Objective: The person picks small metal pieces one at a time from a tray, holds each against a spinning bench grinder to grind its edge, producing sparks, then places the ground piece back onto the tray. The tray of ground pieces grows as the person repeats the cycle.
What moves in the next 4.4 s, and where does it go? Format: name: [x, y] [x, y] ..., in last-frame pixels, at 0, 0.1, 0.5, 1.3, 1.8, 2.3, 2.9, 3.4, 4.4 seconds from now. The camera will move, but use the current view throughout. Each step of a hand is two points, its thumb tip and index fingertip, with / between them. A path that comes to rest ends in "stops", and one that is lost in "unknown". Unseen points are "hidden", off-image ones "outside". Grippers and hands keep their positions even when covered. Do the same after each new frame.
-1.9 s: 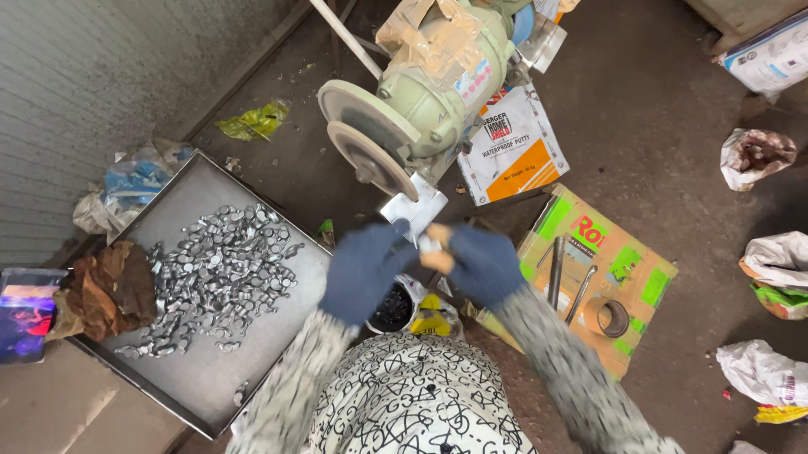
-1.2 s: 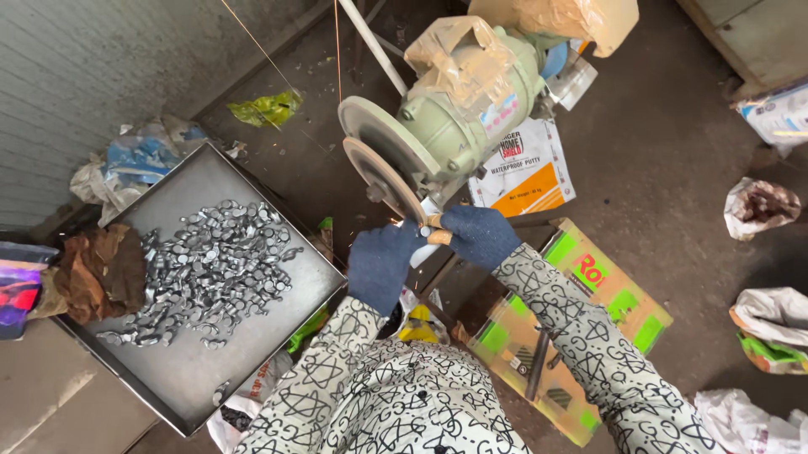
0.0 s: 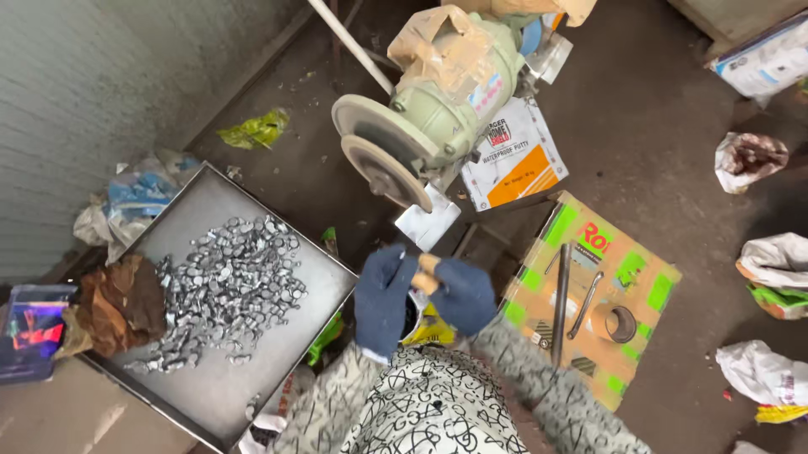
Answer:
small shiny metal piece: [415, 269] [423, 243] [431, 215] [448, 321] [437, 338] hidden hidden hidden hidden
small shiny metal piece: hidden hidden hidden hidden hidden hidden [428, 223] [433, 229] [454, 273]
left hand: [408, 263]/[403, 250] [411, 244]/[407, 230] [412, 219]/[411, 206] [359, 294]/[353, 279] [309, 290]/[320, 265] [345, 300]/[347, 278] [417, 237]/[412, 232] [412, 241]/[405, 226] [433, 276]/[419, 252]
right hand: [414, 284]/[421, 264] [422, 258]/[430, 240] [434, 232]/[439, 216] [477, 275]/[439, 277] [519, 320]/[438, 287] [447, 304]/[425, 277] [437, 234]/[440, 220] [438, 238]/[443, 219] [466, 239]/[456, 239]

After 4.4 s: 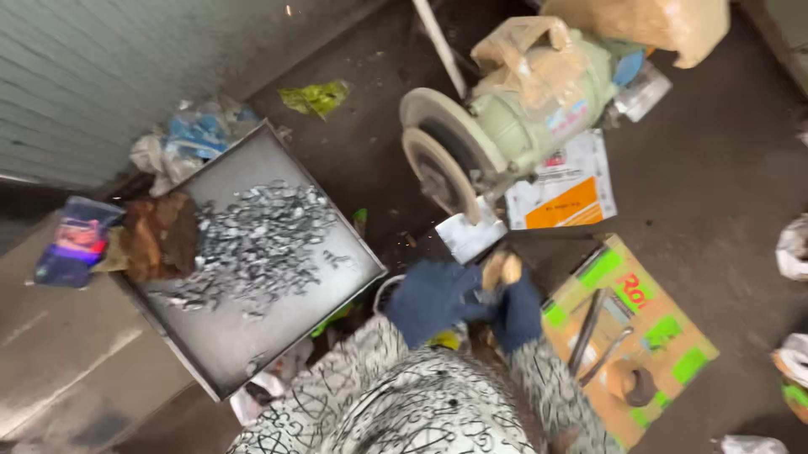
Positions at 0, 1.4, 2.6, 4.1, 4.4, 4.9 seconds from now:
small shiny metal piece: hidden hidden [446, 282] [450, 338] hidden hidden
left hand: [464, 292]/[456, 264] [461, 236]/[457, 222] [443, 277]/[445, 245] [379, 245]/[367, 227] [342, 235]/[347, 226] [463, 239]/[458, 224]
right hand: [507, 262]/[496, 259] [473, 247]/[484, 230] [446, 297]/[451, 271] [453, 306]/[443, 305] [408, 309]/[419, 291] [474, 251]/[487, 236]

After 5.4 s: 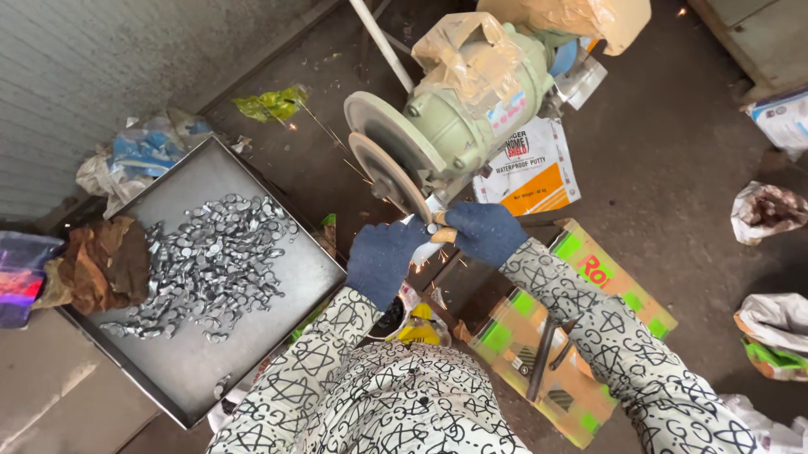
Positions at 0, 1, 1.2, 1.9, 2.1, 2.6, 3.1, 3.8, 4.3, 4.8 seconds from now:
small shiny metal piece: [431, 228] [412, 337] hidden hidden hidden hidden hidden hidden hidden hidden
small shiny metal piece: hidden hidden [381, 292] [420, 234] [429, 227] [426, 229] [442, 341] hidden hidden hidden
small shiny metal piece: hidden hidden hidden hidden hidden hidden hidden [411, 260] [427, 228] [426, 230]
left hand: [419, 241]/[413, 235] [302, 269]/[306, 241] [361, 296]/[371, 268] [408, 247]/[403, 229] [417, 243]/[415, 233] [418, 244]/[420, 237] [327, 232]/[300, 212] [402, 273]/[402, 245] [404, 239]/[413, 233] [418, 242]/[419, 232]
right hand: [435, 241]/[437, 223] [437, 308]/[399, 294] [391, 307]/[392, 287] [426, 250]/[437, 234] [434, 239]/[444, 226] [434, 236]/[438, 222] [448, 306]/[434, 310] [418, 278]/[424, 261] [430, 246]/[442, 230] [436, 237]/[436, 220]

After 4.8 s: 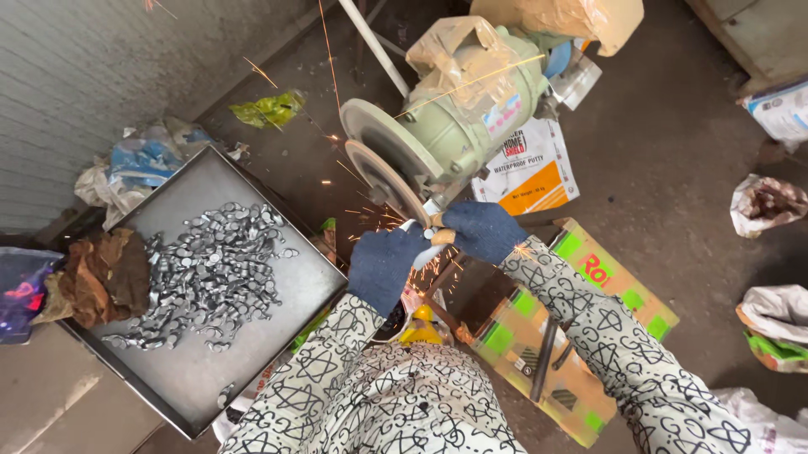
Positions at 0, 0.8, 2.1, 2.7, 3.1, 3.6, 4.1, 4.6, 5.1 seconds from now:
small shiny metal piece: hidden [342, 277] [440, 300] hidden hidden hidden hidden hidden hidden
small shiny metal piece: hidden hidden hidden hidden [425, 233] [428, 233] [425, 347] hidden hidden
left hand: [418, 246]/[419, 235] [338, 281]/[343, 265] [425, 300]/[419, 289] [317, 244]/[316, 232] [412, 239]/[405, 222] [415, 244]/[414, 233] [361, 272]/[358, 246] [316, 254]/[314, 249] [412, 247]/[406, 235]
right hand: [437, 239]/[436, 223] [379, 326]/[383, 299] [451, 274]/[440, 270] [390, 322]/[389, 307] [431, 253]/[442, 237] [435, 242]/[440, 227] [438, 303]/[422, 306] [358, 324]/[364, 305] [436, 250]/[443, 241]

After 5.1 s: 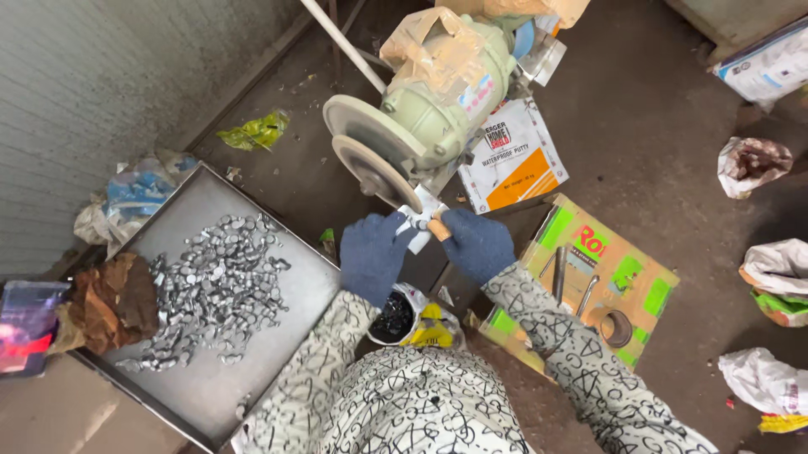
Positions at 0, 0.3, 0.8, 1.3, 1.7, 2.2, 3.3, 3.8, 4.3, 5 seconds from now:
small shiny metal piece: [418, 223] [418, 220] [420, 221] [439, 328] hidden hidden hidden hidden hidden hidden
small shiny metal piece: hidden hidden hidden hidden hidden [419, 219] [430, 311] hidden hidden hidden
small shiny metal piece: hidden hidden hidden hidden hidden hidden hidden [402, 264] [420, 240] [420, 222]
left hand: [406, 233]/[399, 222] [405, 231]/[402, 224] [409, 233]/[410, 219] [375, 273]/[371, 262] [336, 274]/[337, 265] [412, 235]/[403, 224] [318, 265]/[313, 250] [390, 257]/[388, 244] [404, 236]/[400, 218] [410, 235]/[404, 219]
right hand: [429, 232]/[436, 223] [425, 234]/[433, 218] [428, 230]/[430, 215] [436, 284]/[423, 291] [389, 309]/[394, 292] [422, 229]/[434, 212] [463, 286]/[426, 289] [400, 281]/[406, 256] [420, 253]/[428, 231] [429, 228]/[429, 215]

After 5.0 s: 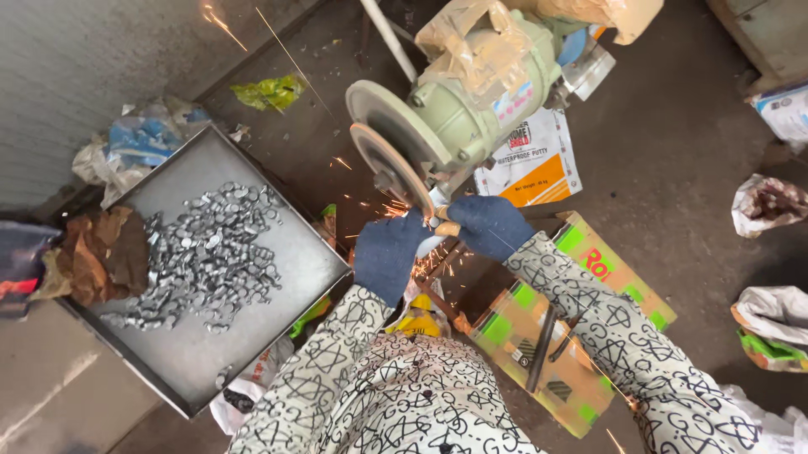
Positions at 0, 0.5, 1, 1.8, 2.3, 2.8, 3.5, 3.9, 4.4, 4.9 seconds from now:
small shiny metal piece: [432, 223] [433, 295] [422, 346] [415, 337] hidden hidden hidden hidden hidden hidden
small shiny metal piece: hidden hidden hidden hidden [404, 262] [432, 220] [445, 281] hidden hidden hidden
small shiny metal piece: hidden hidden hidden hidden hidden hidden hidden hidden [413, 261] [431, 218]
left hand: [419, 234]/[416, 217] [407, 302]/[419, 278] [393, 345]/[402, 321] [296, 235]/[302, 218] [393, 255]/[394, 241] [422, 228]/[414, 220] [434, 288]/[425, 249] [297, 206]/[290, 191] [403, 262]/[406, 234] [423, 225]/[408, 214]
right hand: [440, 230]/[442, 217] [443, 302]/[445, 281] [421, 361]/[441, 335] [435, 309]/[416, 304] [401, 278]/[414, 257] [436, 234]/[445, 218] [463, 251]/[453, 257] [397, 318]/[391, 315] [424, 273]/[422, 268] [436, 235]/[443, 219]

